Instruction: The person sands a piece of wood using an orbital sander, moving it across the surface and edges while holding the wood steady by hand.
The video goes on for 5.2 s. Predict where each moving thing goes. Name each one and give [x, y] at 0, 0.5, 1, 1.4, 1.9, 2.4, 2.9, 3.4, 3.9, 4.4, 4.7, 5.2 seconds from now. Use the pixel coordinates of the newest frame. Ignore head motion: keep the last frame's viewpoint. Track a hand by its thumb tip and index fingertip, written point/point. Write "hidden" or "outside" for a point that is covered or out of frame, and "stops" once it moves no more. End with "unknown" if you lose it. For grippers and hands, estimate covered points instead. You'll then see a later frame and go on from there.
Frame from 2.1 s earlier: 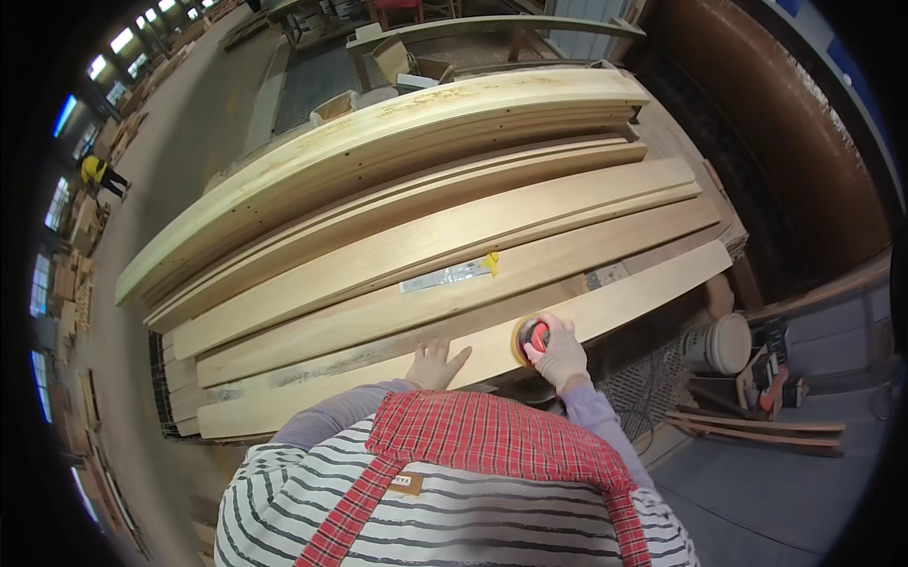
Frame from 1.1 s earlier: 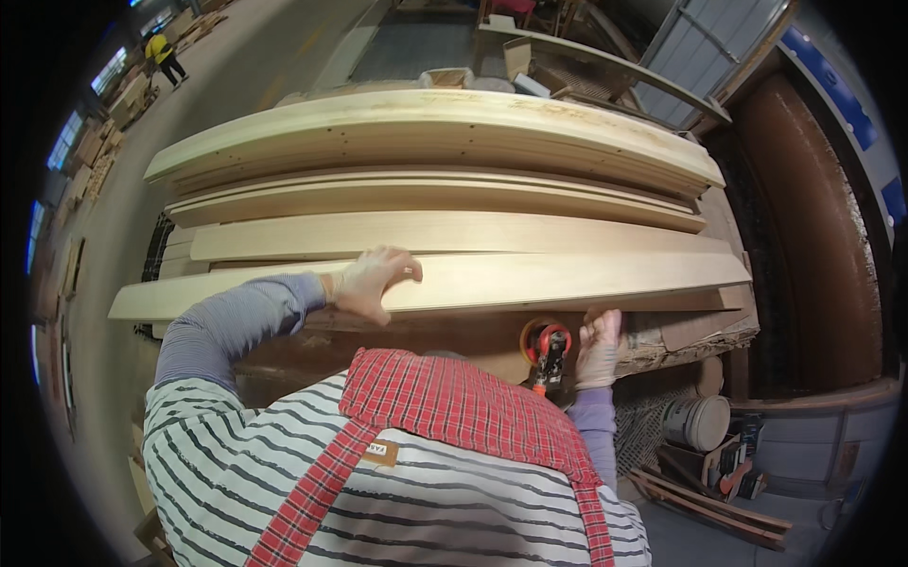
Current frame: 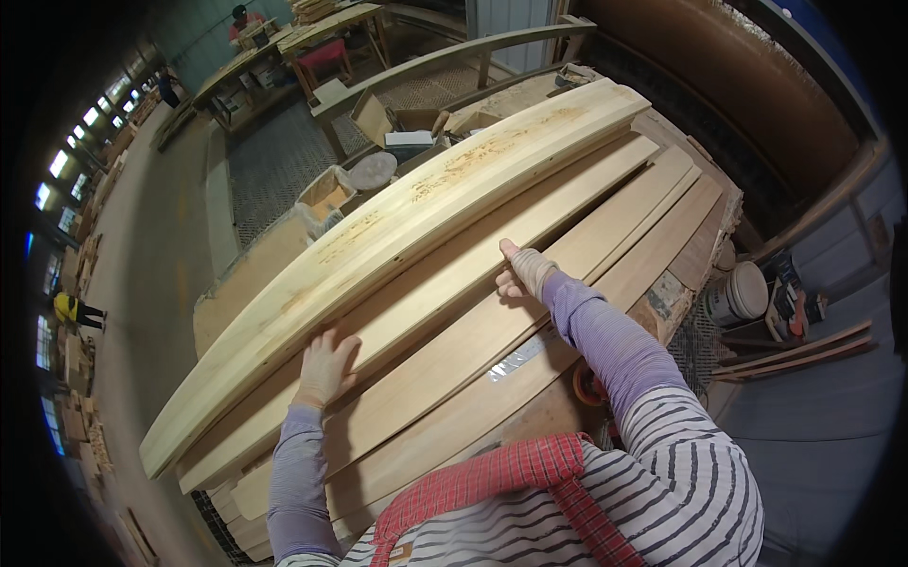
red and yellow orbital sander: [589, 384] [589, 384] [593, 375] [599, 377] [601, 377] [603, 381] [608, 379] [605, 381] [570, 390] [655, 303] [681, 269] [629, 330]
long pale wooden plank: [423, 288] [430, 294] [390, 318] stops
long pale wooden plank: [504, 393] [504, 393] [504, 393] [476, 402] [512, 401] [519, 394] [519, 394] [520, 391] [477, 433] [497, 433] [507, 418] [472, 450]
thin metal scraper with yellow tape: [518, 359] [518, 359] [518, 359] [518, 359] [518, 359] [557, 332] [372, 294] [369, 317] stops
left hand: [353, 375]/[357, 339] [356, 367]/[340, 341] [500, 431]/[481, 393] [448, 425]/[417, 409] [499, 407]/[476, 388] [527, 348]/[527, 342] [340, 317]/[338, 313] [517, 420]/[502, 373] [518, 438]/[501, 401] [525, 449]/[494, 414] [588, 389]/[564, 349] [537, 439]/[520, 398]
right hand: [501, 240]/[503, 265] [525, 276]/[530, 282] [591, 385]/[604, 348] [598, 380]/[607, 348] [602, 381]/[610, 350] [601, 384]/[610, 352] [606, 380]/[618, 352] [602, 380]/[617, 353] [576, 390]/[579, 360] [653, 299]/[657, 277] [676, 263]/[683, 240] [625, 332]/[629, 306]

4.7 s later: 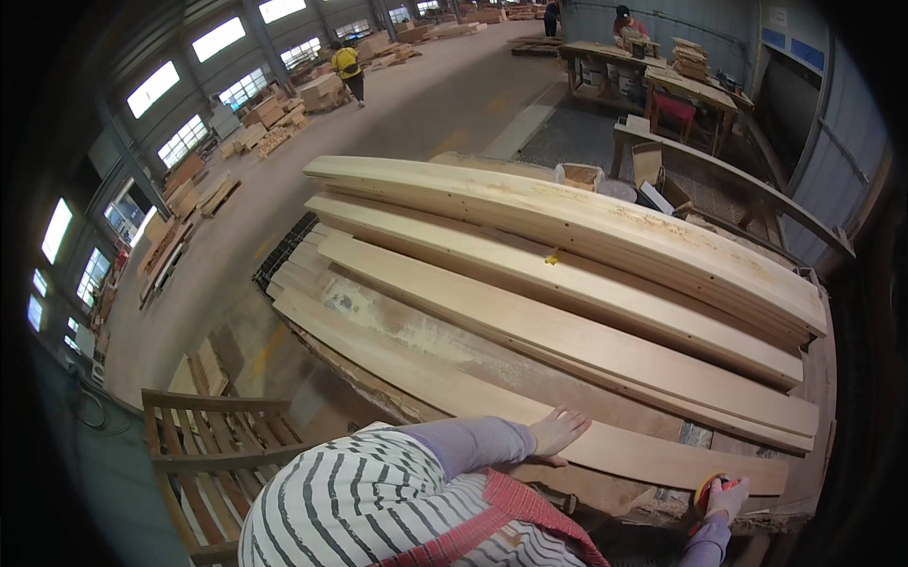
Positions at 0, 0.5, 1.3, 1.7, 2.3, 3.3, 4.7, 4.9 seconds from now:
red and yellow orbital sander: [715, 495] [633, 470] [667, 464] [739, 470] [642, 463] [712, 500] [713, 480] [700, 468]
long pale wooden plank: [504, 412] [462, 397] [567, 437] [555, 440] [541, 442] [460, 416] [474, 417] [463, 410]
left hand: [561, 465]/[587, 421] [495, 440]/[527, 405] [552, 466]/[578, 426] [548, 471]/[578, 431] [526, 469]/[558, 439] [534, 479]/[565, 447] [540, 477]/[562, 449] [544, 474]/[564, 449]
right hand: [718, 486]/[743, 478] [630, 468]/[655, 456] [664, 461]/[685, 455] [740, 460]/[759, 458] [636, 467]/[656, 459] [718, 491]/[738, 488] [716, 473]/[739, 465] [703, 464]/[727, 456]

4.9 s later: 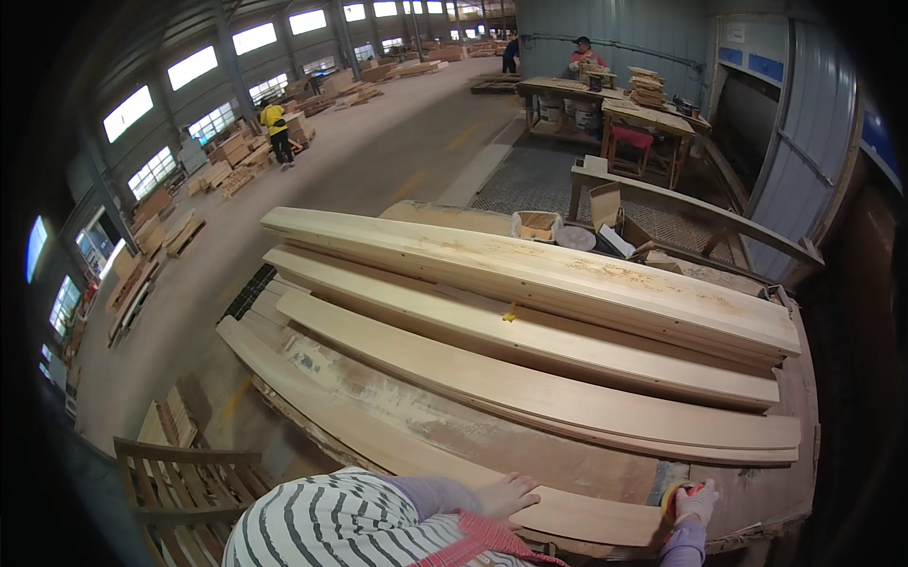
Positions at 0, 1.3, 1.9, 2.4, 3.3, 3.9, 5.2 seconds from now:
red and yellow orbital sander: [681, 498] [701, 512] [612, 483] [703, 513] [691, 490] [619, 479] [673, 504]
long pale wooden plank: [433, 466] [478, 471] [523, 488] [529, 490] [530, 488] [533, 482] [472, 473]
left hand: [520, 524]/[539, 498] [522, 524]/[554, 492] [522, 517]/[550, 479] [503, 516]/[536, 482] [510, 511]/[543, 479] [522, 508]/[551, 474] [400, 471]/[420, 430]
right hand: [684, 494]/[708, 482] [698, 526]/[719, 519] [611, 484]/[629, 476] [707, 507]/[726, 504] [690, 488]/[711, 478] [617, 480]/[635, 471] [671, 494]/[699, 484]

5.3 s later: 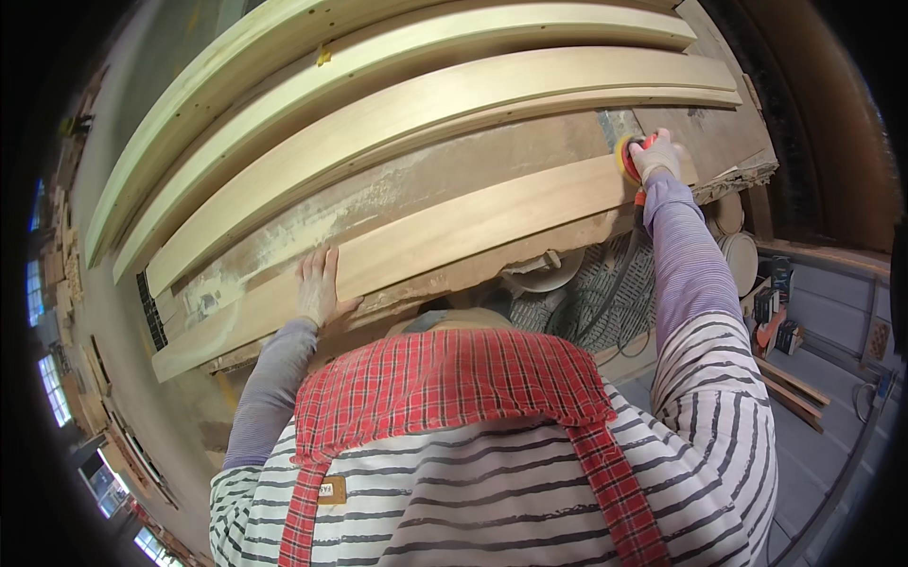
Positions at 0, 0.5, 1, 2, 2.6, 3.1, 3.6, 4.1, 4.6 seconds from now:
red and yellow orbital sander: [637, 156] [420, 244] [523, 209] [667, 163] [596, 173] [345, 238] [390, 228] [539, 197] [602, 185]
long pale wooden plank: [414, 241] [386, 251] [392, 247] [463, 223] [389, 242] [333, 271] [328, 274] [368, 260] [370, 259]
left hand: [356, 301]/[334, 249] [361, 294]/[338, 242] [370, 261]/[358, 229] [432, 217]/[428, 205] [333, 295]/[310, 248] [293, 321]/[271, 275] [295, 321]/[272, 276] [303, 316]/[277, 271] [302, 318]/[276, 272]
right hand: [628, 144]/[653, 128] [424, 255]/[420, 229] [525, 209]/[534, 193] [663, 149]/[681, 142] [585, 152]/[607, 144] [348, 232]/[358, 210] [389, 229]/[401, 200] [535, 187]/[558, 159] [592, 164]/[620, 155]

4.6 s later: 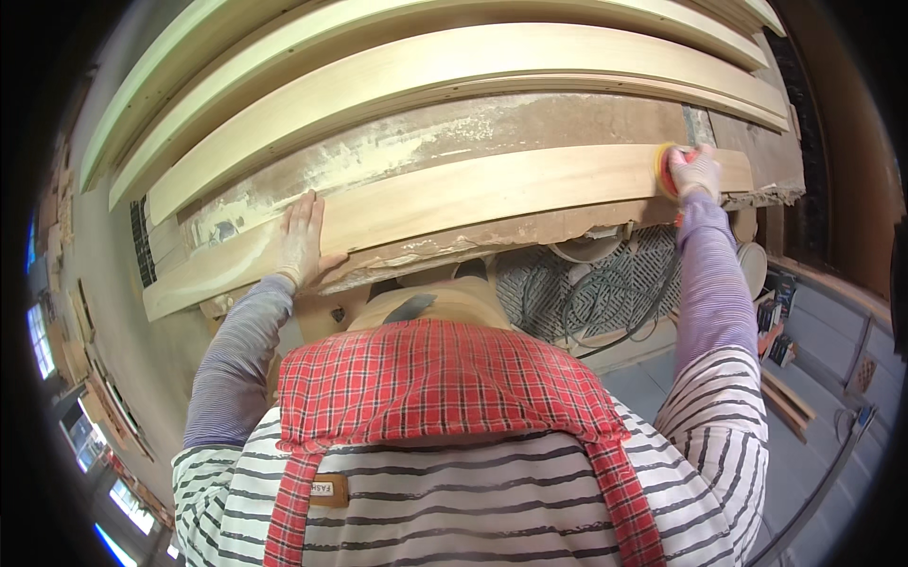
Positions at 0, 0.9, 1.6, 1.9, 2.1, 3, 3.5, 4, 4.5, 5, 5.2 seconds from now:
red and yellow orbital sander: [677, 170] [554, 173] [627, 171] [435, 176] [359, 208] [565, 195] [567, 142] [365, 186] [640, 142] [613, 144] [467, 152]
long pale wooden plank: [433, 198] [429, 196] [401, 207] [374, 201] [353, 206] [428, 203] [433, 205] [428, 190] [460, 211] [440, 208] [423, 198]
left hand: [342, 257]/[319, 200] [354, 253]/[336, 196] [363, 250]/[344, 195] [321, 258]/[294, 207] [250, 282]/[224, 238] [357, 255]/[350, 197] [359, 253]/[350, 199] [325, 204]/[323, 194] [331, 208]/[330, 203] [336, 202]/[336, 195] [332, 197]/[332, 184]
right hand: [673, 148]/[696, 147] [546, 164]/[573, 144] [622, 146]/[647, 142] [423, 161]/[445, 143] [352, 201]/[370, 173] [558, 191]/[587, 169] [560, 132]/[590, 118] [360, 187]/[376, 158] [638, 126]/[663, 119] [607, 123]/[635, 114] [456, 142]/[482, 115]

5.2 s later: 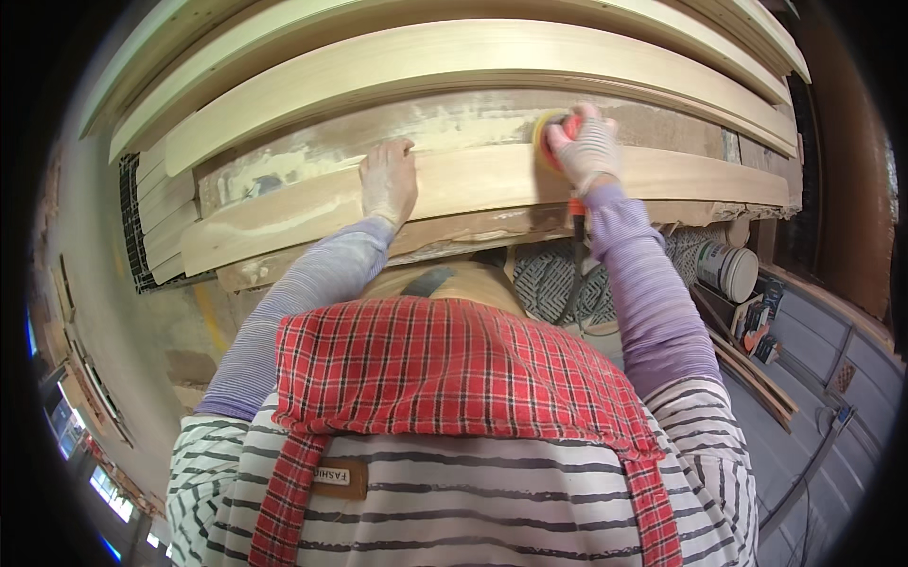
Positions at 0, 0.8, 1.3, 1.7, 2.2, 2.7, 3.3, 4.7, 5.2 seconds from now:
red and yellow orbital sander: [560, 140] [497, 152] [560, 159] [403, 164] [383, 203] [668, 198] [542, 164] [611, 174] [670, 165]
long pale wooden plank: [475, 177] [492, 184] [492, 184] [492, 184] [467, 179] [492, 204] [474, 183] [483, 183] [470, 194]
left hand: [408, 159]/[407, 146] [508, 118]/[511, 131] [601, 123]/[597, 132] [415, 141]/[418, 137] [352, 201]/[343, 166] [415, 242]/[427, 180] [425, 227]/[427, 160] [294, 244]/[282, 187] [290, 248]/[276, 193]
right hand: [555, 129]/[578, 110] [467, 178]/[492, 135] [541, 163]/[570, 134] [382, 191]/[409, 142] [384, 214]/[392, 188] [665, 187]/[691, 182] [537, 158]/[567, 142] [608, 168]/[635, 153] [672, 148]/[698, 149]

